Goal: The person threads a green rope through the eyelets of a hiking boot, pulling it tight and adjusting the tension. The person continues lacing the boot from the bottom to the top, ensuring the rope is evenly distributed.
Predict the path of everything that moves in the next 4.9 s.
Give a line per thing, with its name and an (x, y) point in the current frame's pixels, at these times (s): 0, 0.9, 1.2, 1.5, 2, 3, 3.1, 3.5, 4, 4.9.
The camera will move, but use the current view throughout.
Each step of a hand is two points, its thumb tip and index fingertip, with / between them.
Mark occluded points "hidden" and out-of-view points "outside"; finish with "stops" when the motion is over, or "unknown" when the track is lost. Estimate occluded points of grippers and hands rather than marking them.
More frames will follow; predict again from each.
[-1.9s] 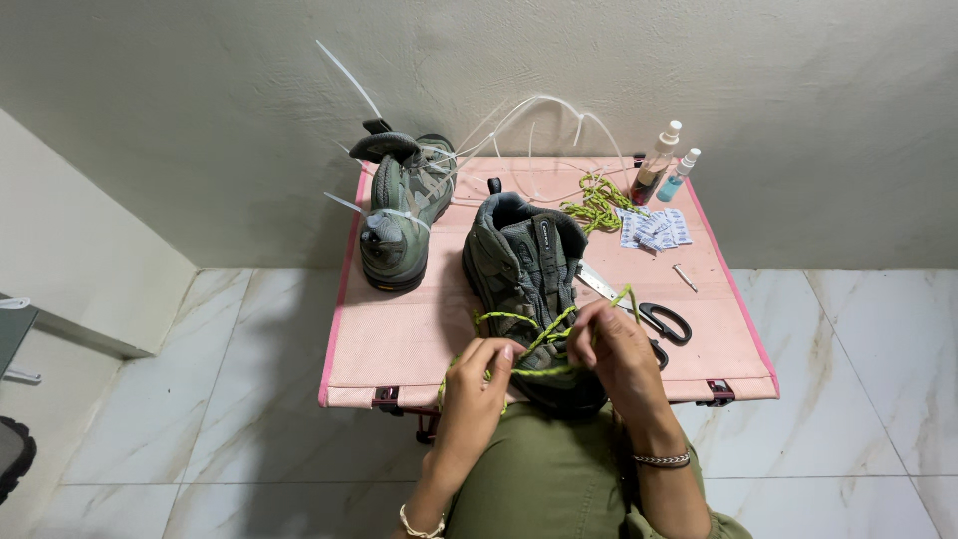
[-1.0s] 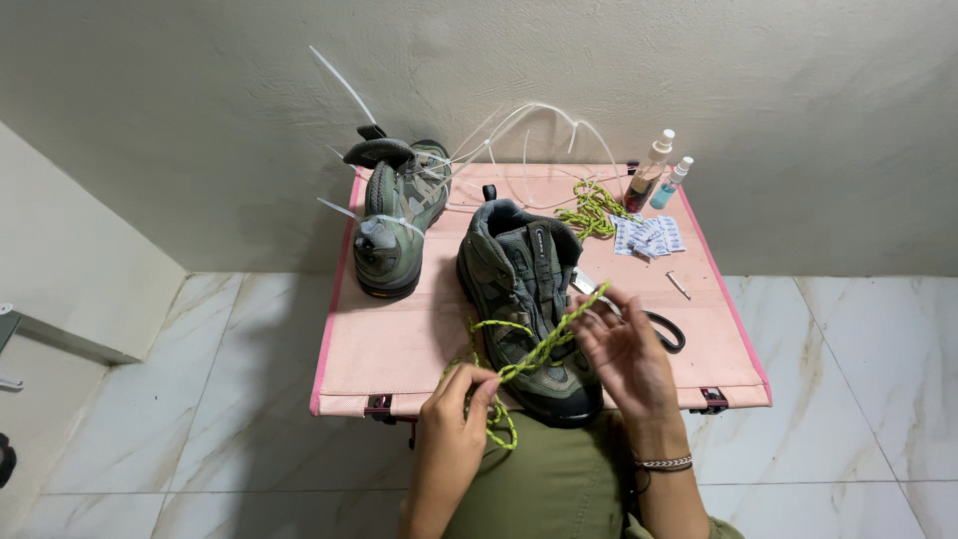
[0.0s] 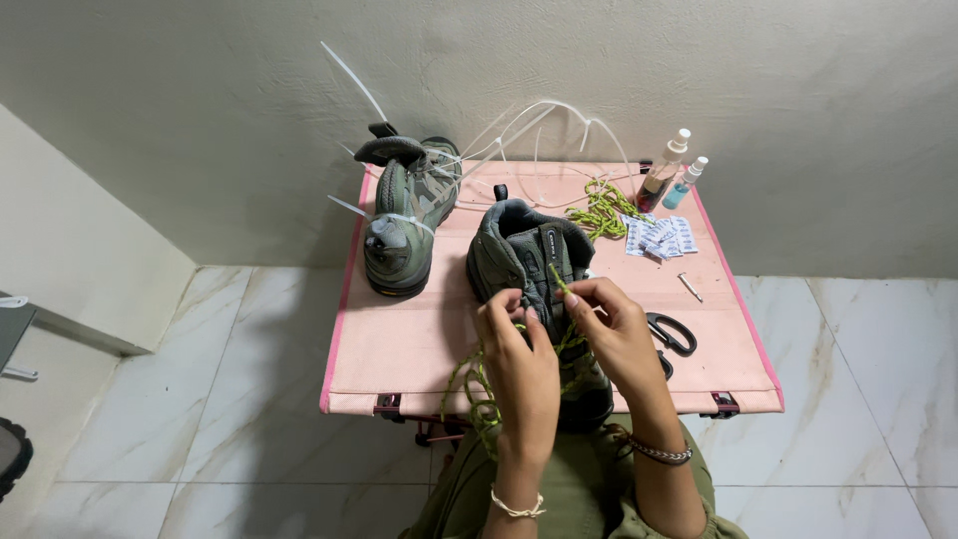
green rope lace: (486, 386) (470, 382) (465, 378) (471, 374) (468, 384) (466, 380) (466, 381) (462, 385) (539, 349) (551, 369)
left hand: (529, 313)/(518, 296) (533, 339)/(530, 346) (531, 342)/(528, 350) (539, 345)/(532, 352) (531, 343)/(531, 351) (543, 341)/(531, 346) (544, 338)/(532, 342) (543, 327)/(541, 337) (522, 329)/(530, 313) (545, 334)/(527, 311)
right hand: (567, 298)/(559, 297) (553, 314)/(538, 319) (551, 316)/(536, 318) (557, 325)/(536, 316) (542, 330)/(535, 315) (549, 327)/(540, 318) (547, 326)/(546, 317) (539, 350)/(553, 343) (543, 341)/(553, 338) (549, 306)/(546, 319)

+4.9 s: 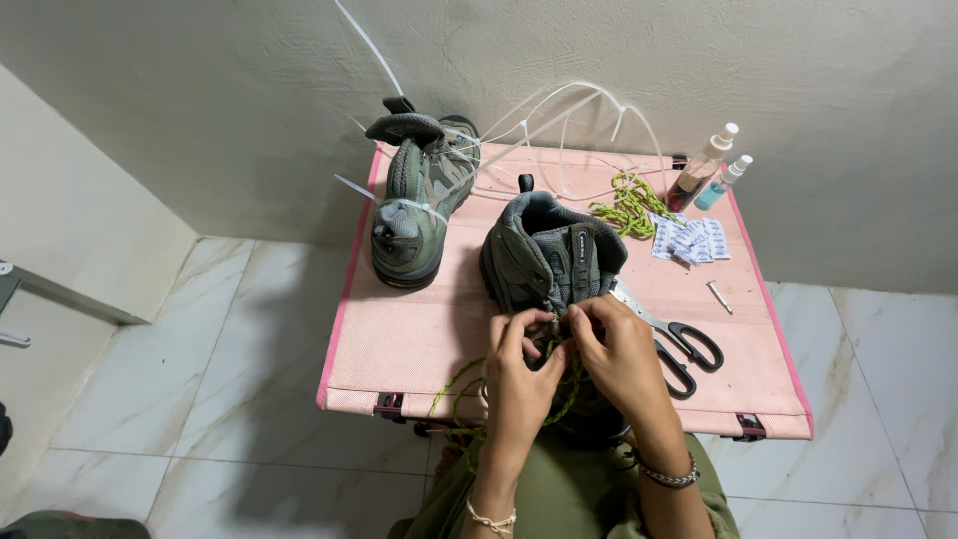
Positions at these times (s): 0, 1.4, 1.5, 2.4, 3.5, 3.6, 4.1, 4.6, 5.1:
green rope lace: (570, 382) (554, 370) (552, 369) (551, 365) (553, 379) (555, 379) (542, 349) (540, 346) (556, 349)
left hand: (567, 343)/(549, 317) (523, 308)/(533, 314) (517, 310)/(530, 311) (534, 313)/(538, 317) (566, 318)/(544, 318) (563, 315)/(546, 316) (532, 313)/(530, 311) (509, 305)/(514, 311) (519, 310)/(515, 310)
right hand: (572, 312)/(567, 325) (551, 347)/(564, 337) (550, 351)/(563, 336) (551, 355)/(566, 335) (563, 362)/(566, 345) (561, 362)/(565, 348) (553, 352)/(568, 361) (557, 362)/(571, 349) (607, 305)/(614, 308)

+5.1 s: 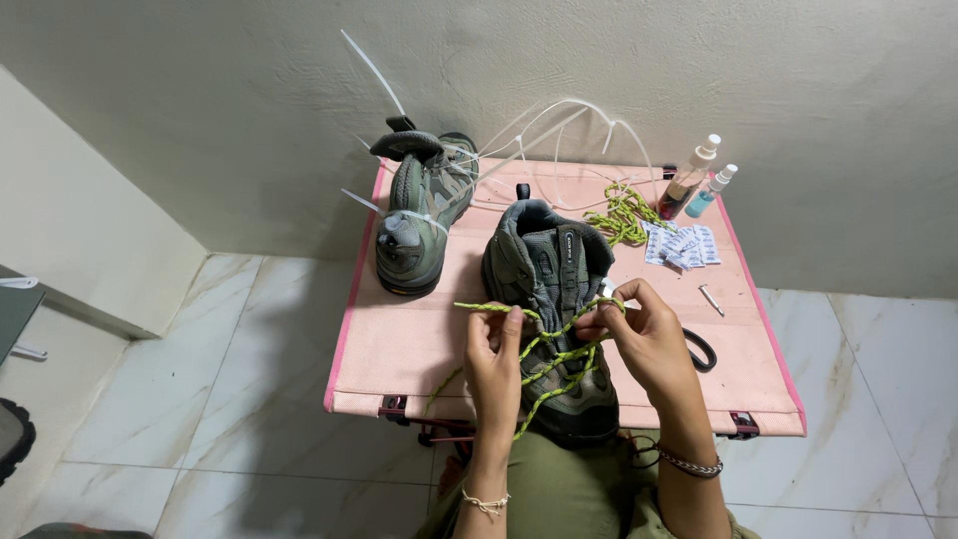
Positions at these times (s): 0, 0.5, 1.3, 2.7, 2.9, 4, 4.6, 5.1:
green rope lace: (551, 347) (563, 357) (541, 346) (548, 345) (536, 346) (562, 352) (528, 357) (552, 354)
left hand: (515, 310)/(512, 311) (551, 317)/(530, 311) (500, 305)/(504, 306) (519, 305)/(516, 305) (481, 307)/(482, 301) (551, 310)/(542, 313) (445, 305)/(444, 306) (555, 325)/(542, 343)
right hand: (598, 304)/(604, 307) (572, 325)/(574, 320) (556, 362)/(565, 333) (558, 364)/(564, 334) (557, 366)/(564, 335) (567, 372)/(569, 352) stops

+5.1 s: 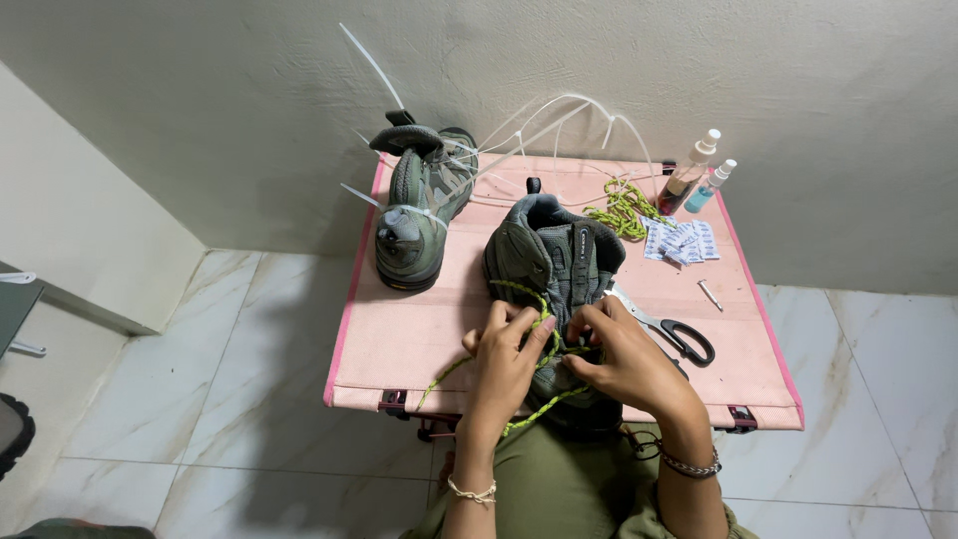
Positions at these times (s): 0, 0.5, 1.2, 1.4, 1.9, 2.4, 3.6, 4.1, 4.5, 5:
green rope lace: (551, 347) (525, 349) (547, 340) (530, 346) (521, 328) (543, 330) (517, 339) (510, 333) (505, 346) (533, 333)
left hand: (553, 318)/(541, 336) (444, 309)/(472, 318) (542, 319)/(531, 332) (524, 308)/(526, 322) (456, 297)/(461, 314) (538, 321)/(524, 326) (457, 300)/(462, 305) (526, 316)/(515, 281) (559, 316)/(554, 305) (533, 302)/(530, 323)
right hand: (572, 362)/(570, 340) (567, 357)/(572, 339) (563, 361)/(568, 341) (555, 371)/(568, 341) (565, 345)/(569, 338) (581, 323)/(576, 320) (568, 358)/(568, 347) (570, 350)/(566, 345) (572, 344)/(567, 345) (565, 359)/(566, 348)

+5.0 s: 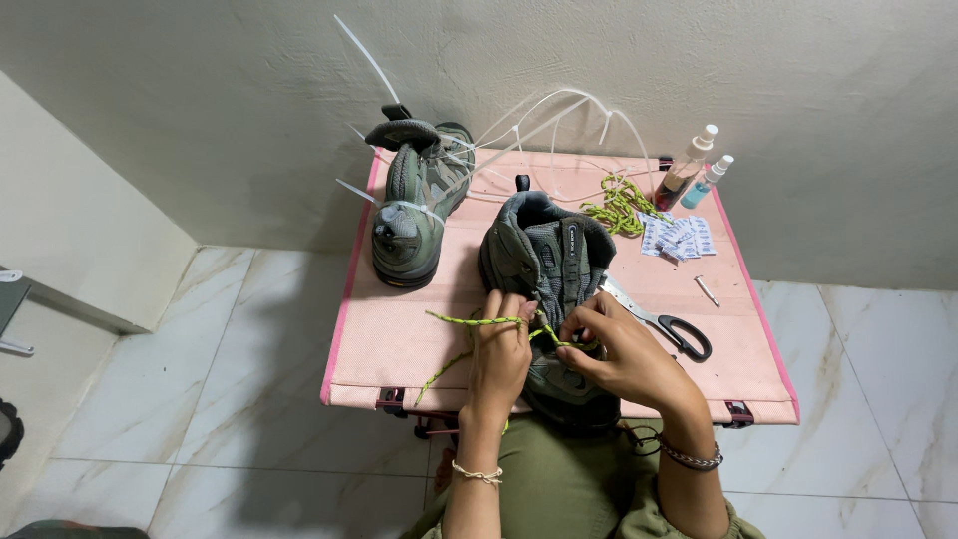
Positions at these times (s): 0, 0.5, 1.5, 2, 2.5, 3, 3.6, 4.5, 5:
green rope lace: (531, 329) (524, 337) (542, 327) (545, 325) (546, 323) (545, 327) (555, 323) (542, 321) (509, 327)
left hand: (531, 299)/(528, 320) (495, 286)/(510, 312) (523, 299)/(524, 306) (517, 296)/(519, 293) (524, 301)/(516, 311) (530, 296)/(517, 308) (551, 305)/(531, 301) (534, 295)/(524, 301) (475, 291)/(472, 295)
right hand: (563, 355)/(564, 344) (565, 353)/(566, 335) (603, 289)/(581, 294) (615, 290)/(602, 295) (600, 298)/(595, 317) (571, 316)/(599, 300) (577, 302)/(596, 294) (558, 324)/(598, 294) (534, 347)/(533, 337)

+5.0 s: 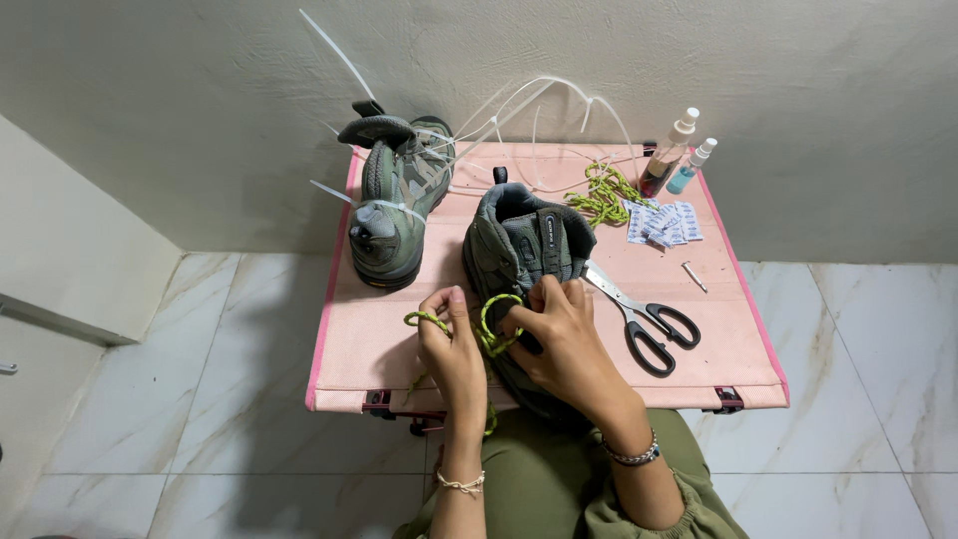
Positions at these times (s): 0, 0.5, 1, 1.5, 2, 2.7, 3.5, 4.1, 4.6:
green rope lace: (491, 326) (525, 303) (520, 386) (523, 324) (525, 340) (564, 379) (546, 377) (542, 397) (555, 407)
left hand: (454, 291)/(452, 295) (486, 326)/(463, 320) (423, 328)/(452, 321) (573, 364)/(564, 330) (561, 366)/(592, 395) (559, 327)/(563, 311) (580, 273)/(586, 275) (566, 301)/(576, 289) (570, 312)/(573, 288)
right hand: (517, 346)/(515, 337) (585, 298)/(576, 305) (561, 383)/(546, 388) (614, 319)/(607, 339) (593, 337)/(541, 349) (613, 303)/(604, 316) (587, 318)/(592, 335) (588, 308)/(595, 325) (586, 313)/(594, 325)

